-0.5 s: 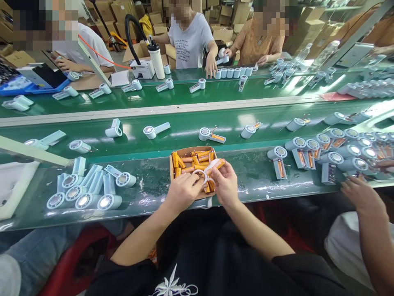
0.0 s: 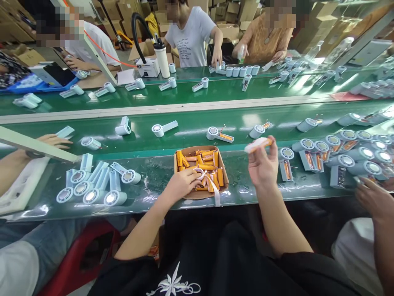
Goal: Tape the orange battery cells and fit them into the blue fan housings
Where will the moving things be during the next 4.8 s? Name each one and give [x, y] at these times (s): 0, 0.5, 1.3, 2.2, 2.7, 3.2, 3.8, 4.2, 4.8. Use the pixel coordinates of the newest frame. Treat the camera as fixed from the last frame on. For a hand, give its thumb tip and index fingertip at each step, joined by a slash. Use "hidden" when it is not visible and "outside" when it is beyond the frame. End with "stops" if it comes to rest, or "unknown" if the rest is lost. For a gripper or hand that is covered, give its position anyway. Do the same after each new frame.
white tape roll: [199, 174] [194, 178] [194, 178] [194, 178] [194, 178] [193, 177] [187, 174] [191, 173] [195, 177]
orange battery cell: [262, 144] [240, 154] [202, 130] [204, 129] [205, 129] [217, 130] stops
light blue fan housing: [163, 128] [167, 127] [192, 137] [196, 135] [199, 132] [212, 132] stops
left hand: [199, 182]/[202, 179] [170, 133]/[171, 128] [192, 141]/[191, 140] [199, 133]/[196, 130] [202, 136]/[200, 132] [192, 184]/[189, 180] [189, 183]/[186, 185] [187, 183]/[194, 183] [189, 185]/[197, 185]
right hand: [257, 148]/[265, 142] [232, 160]/[239, 151] [200, 133]/[200, 129] [199, 143]/[196, 139] [234, 132]/[234, 130] [237, 133]/[240, 125] [209, 206]/[214, 213] [201, 171]/[201, 167] [220, 157]/[219, 154]

